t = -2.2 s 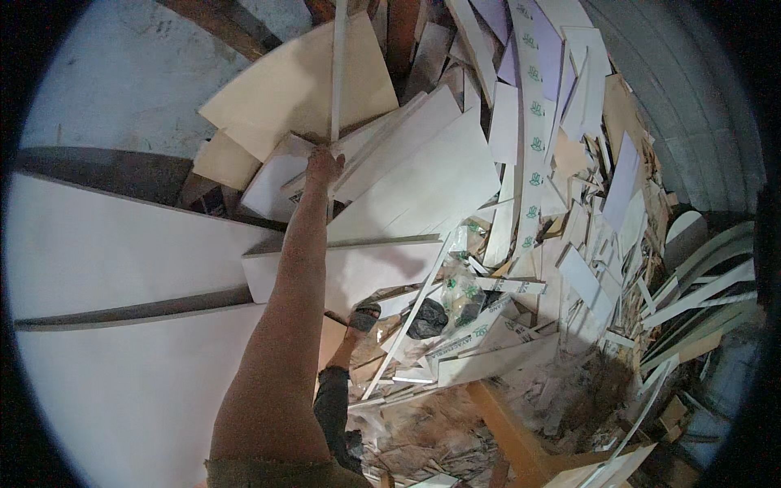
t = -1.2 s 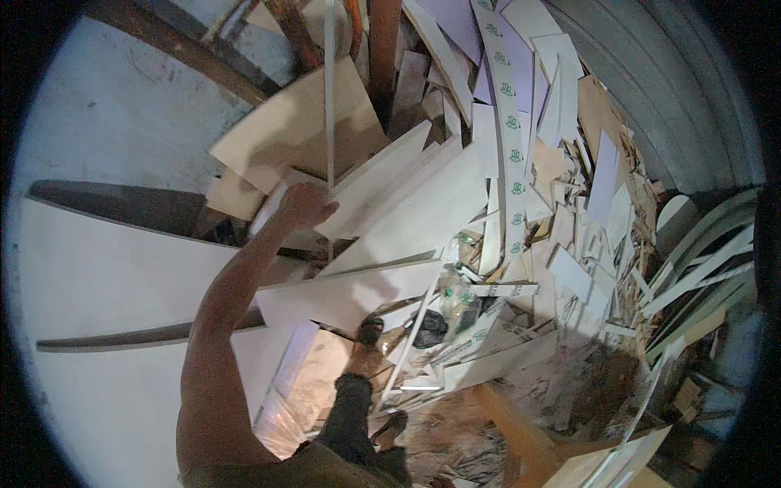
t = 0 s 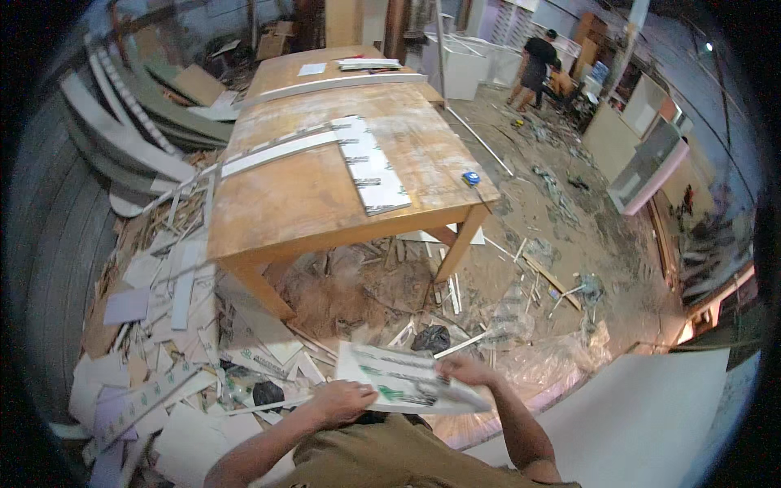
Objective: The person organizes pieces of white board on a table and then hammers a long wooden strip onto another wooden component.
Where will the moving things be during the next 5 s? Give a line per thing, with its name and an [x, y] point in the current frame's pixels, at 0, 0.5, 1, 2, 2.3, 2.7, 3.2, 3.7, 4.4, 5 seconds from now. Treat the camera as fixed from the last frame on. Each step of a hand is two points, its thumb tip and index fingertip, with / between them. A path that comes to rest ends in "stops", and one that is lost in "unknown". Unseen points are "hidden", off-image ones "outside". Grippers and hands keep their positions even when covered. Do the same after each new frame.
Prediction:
white rectangular board: [397, 378] [499, 394] [541, 274] [519, 131] [485, 117] [434, 78] [379, 57] [368, 66] [403, 81] [409, 99]
clear printed protective film: [409, 381] [521, 430] [617, 409] hidden hidden hidden hidden hidden hidden hidden
left hand: [364, 407]/[373, 396] [466, 375]/[474, 374] [513, 267]/[522, 264] [500, 138]/[499, 143] [464, 134]/[463, 136] [429, 85]/[421, 89] [376, 65]/[372, 68] [361, 73]/[357, 80] [423, 86]/[422, 92] [431, 102]/[433, 110]
right hand: [441, 365]/[442, 369] [555, 423]/[560, 418] [585, 414]/[583, 418] [557, 143]/[551, 149] [513, 115]/[510, 120] [464, 82]/[458, 86] [395, 61]/[393, 65] [389, 71]/[393, 75] [423, 77]/[421, 82] [404, 88]/[396, 83]

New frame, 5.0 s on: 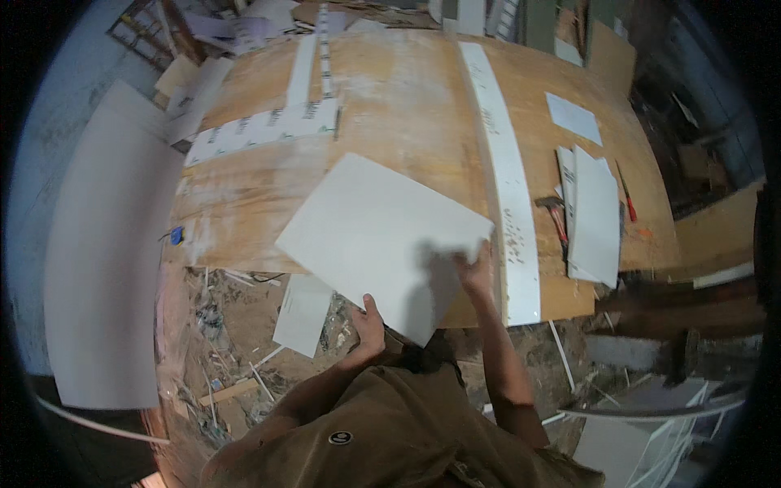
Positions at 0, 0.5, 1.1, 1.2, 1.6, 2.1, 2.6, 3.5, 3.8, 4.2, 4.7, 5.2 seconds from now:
white rectangular board: [384, 242] [399, 233] [396, 228] [399, 227] [408, 226] [400, 220] [393, 225] [400, 218] [405, 213] [401, 176] [399, 141] [399, 114]
left hand: [370, 294]/[367, 301] [396, 288]/[412, 297] [311, 268]/[298, 276] [312, 271]/[302, 279] [317, 280]/[316, 282] [321, 279]/[322, 275] [320, 280]/[326, 274] [389, 249]/[382, 229] [411, 225]/[406, 200] [409, 185]/[403, 163] [408, 146]/[403, 129] [404, 111]/[399, 100]
right hand: [455, 257]/[475, 241] [443, 317]/[448, 285] [457, 304]/[451, 280] [462, 302]/[456, 277] [468, 292]/[468, 267] [466, 286]/[471, 259] [423, 288]/[418, 261] [427, 288]/[427, 262] [424, 284]/[426, 254] [425, 239]/[426, 214] [423, 186]/[423, 167] [416, 146]/[419, 129]

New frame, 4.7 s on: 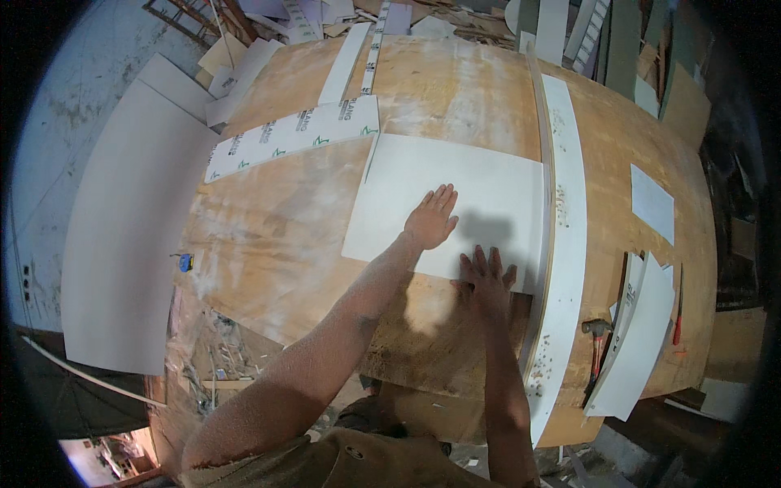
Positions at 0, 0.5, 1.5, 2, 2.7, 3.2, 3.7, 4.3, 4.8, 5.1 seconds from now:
white rectangular board: [447, 207] [454, 163] [463, 104] [467, 94] stops
T-shaped wooden guide with white strip: [564, 244] [564, 244] [564, 244] [564, 244] [564, 244] [562, 292] [591, 307] [591, 302] [591, 293] [577, 316]
left hand: [456, 219]/[454, 194] [461, 164]/[458, 145] [477, 276]/[475, 259] [475, 278]/[467, 279] [386, 410]/[377, 405] [395, 386]/[385, 386] [426, 383]/[427, 378] [324, 351]/[344, 331] [300, 315]/[292, 311] [293, 314]/[294, 311]
right hand: [461, 281]/[468, 257] [465, 220]/[474, 196] [482, 147]/[489, 129] [465, 425]/[467, 416] [555, 428]/[544, 423] [564, 435]/[555, 421] [586, 461]/[581, 453] [581, 467]/[569, 473] [588, 462]/[580, 461] [575, 473]/[567, 470]

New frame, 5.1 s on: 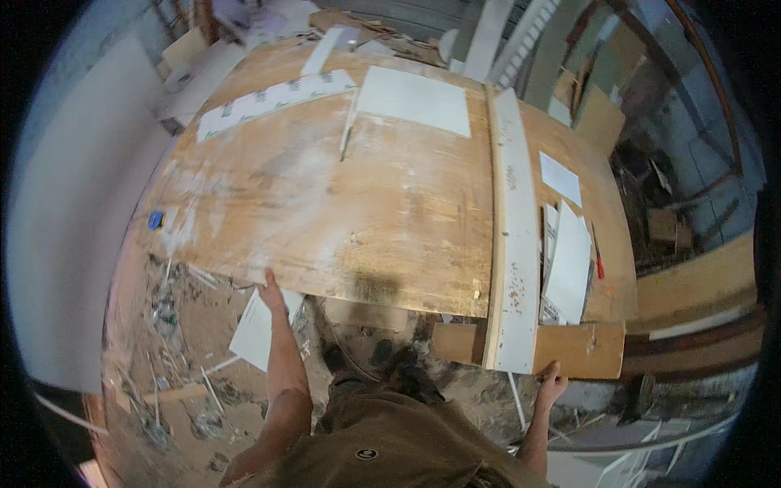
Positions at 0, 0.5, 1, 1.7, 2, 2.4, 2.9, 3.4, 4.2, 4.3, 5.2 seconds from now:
T-shaped wooden guide with white strip: [515, 232] [554, 267] [613, 274] [593, 258] [583, 258] [567, 266] [558, 262] [560, 258] [555, 216] [551, 212] [579, 208]
red-handled claw hammer: [535, 273] [535, 273] [535, 273] [514, 289] [519, 317] [536, 336] [521, 336] [512, 334] [508, 208] [516, 208] [517, 205]
left hand: [267, 270]/[263, 273] [529, 370]/[508, 311] [608, 342]/[597, 292] [557, 333]/[552, 312] [538, 326]/[535, 302] [508, 321]/[510, 297] [490, 315]/[493, 294] [489, 315]/[485, 297] [507, 314]/[503, 307] [506, 317]/[501, 311] [546, 325]/[541, 305]
right hand: [560, 365]/[550, 370] [511, 370]/[525, 346] [521, 293]/[525, 276] [512, 276]/[518, 268] [517, 314]/[507, 314] [530, 353]/[525, 346] [512, 350]/[507, 347] [499, 346]/[493, 348] [505, 216]/[498, 220] [507, 215]/[500, 220] [512, 207]/[504, 215]

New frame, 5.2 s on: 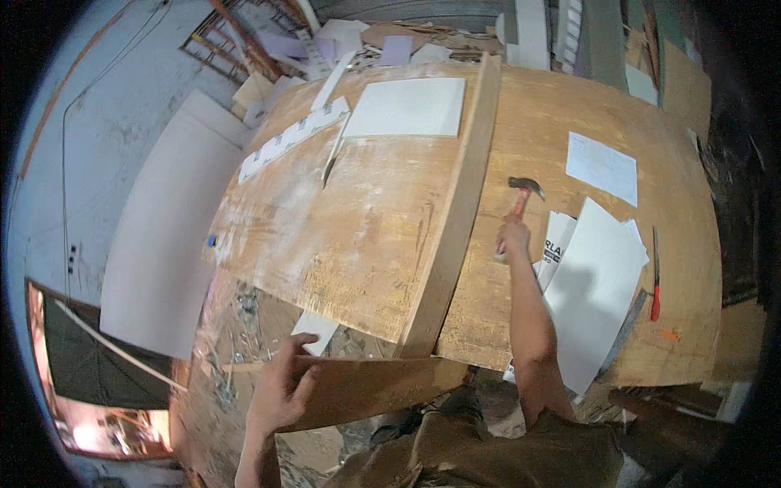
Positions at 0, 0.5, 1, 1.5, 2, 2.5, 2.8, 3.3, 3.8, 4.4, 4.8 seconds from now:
T-shaped wooden guide with white strip: [459, 220] [426, 275] [448, 284] [406, 333] [371, 359] [396, 329] [437, 265] [447, 240] [437, 236] [432, 231] [436, 226]
red-handled claw hammer: [516, 211] [513, 226] [513, 226] [513, 226] [513, 226] [513, 226] [515, 218] [511, 216] [507, 215] [494, 197] [514, 198]
left hand: [311, 373]/[313, 350] [435, 419]/[455, 388] [377, 379]/[376, 370] [372, 408]/[381, 407] outside/[254, 455] [241, 442]/[237, 417] [233, 407]/[228, 407] [226, 392]/[225, 410] [223, 388]/[221, 405] [224, 389]/[221, 406] [234, 408]/[230, 415]
right hand: [510, 214]/[502, 225] [424, 402]/[436, 374] [442, 413]/[461, 406] [341, 466]/[363, 456] [321, 469]/[336, 445] [496, 271]/[519, 270] [498, 226]/[502, 231] [496, 226]/[491, 235] [487, 222]/[483, 229] [480, 206]/[477, 218] [503, 205]/[502, 214]

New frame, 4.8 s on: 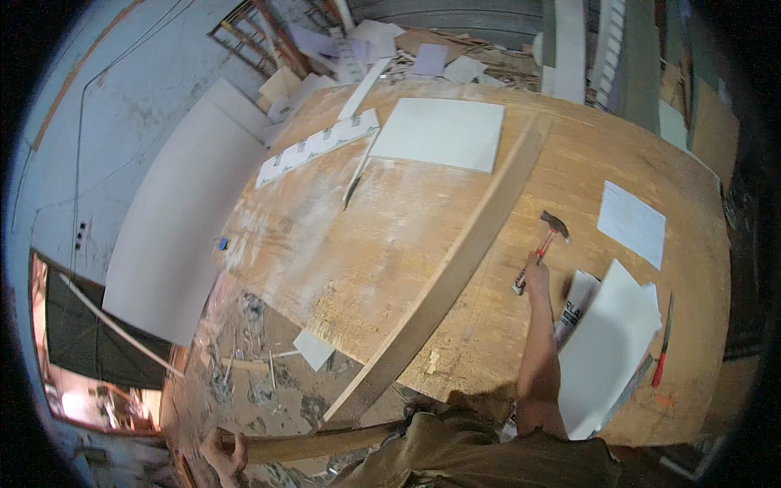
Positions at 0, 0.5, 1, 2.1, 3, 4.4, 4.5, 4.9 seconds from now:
white rectangular board: [441, 133] [441, 133] [441, 133] [441, 133] [441, 133] [433, 136] [431, 136] [415, 125]
T-shaped wooden guide with white strip: [458, 274] [439, 311] [404, 365] [432, 318] [507, 298] [502, 215] stops
left hand: [236, 436]/[232, 440] outside outside outside [281, 361]/[288, 361] [369, 146]/[366, 144] [369, 144]/[365, 143] [346, 146]/[348, 145]
right hand: [528, 255]/[526, 263] [418, 320]/[457, 308] [429, 355]/[433, 342] outside [504, 471]/[507, 482] [476, 160]/[488, 172] [478, 159]/[489, 172] [428, 131]/[435, 134]

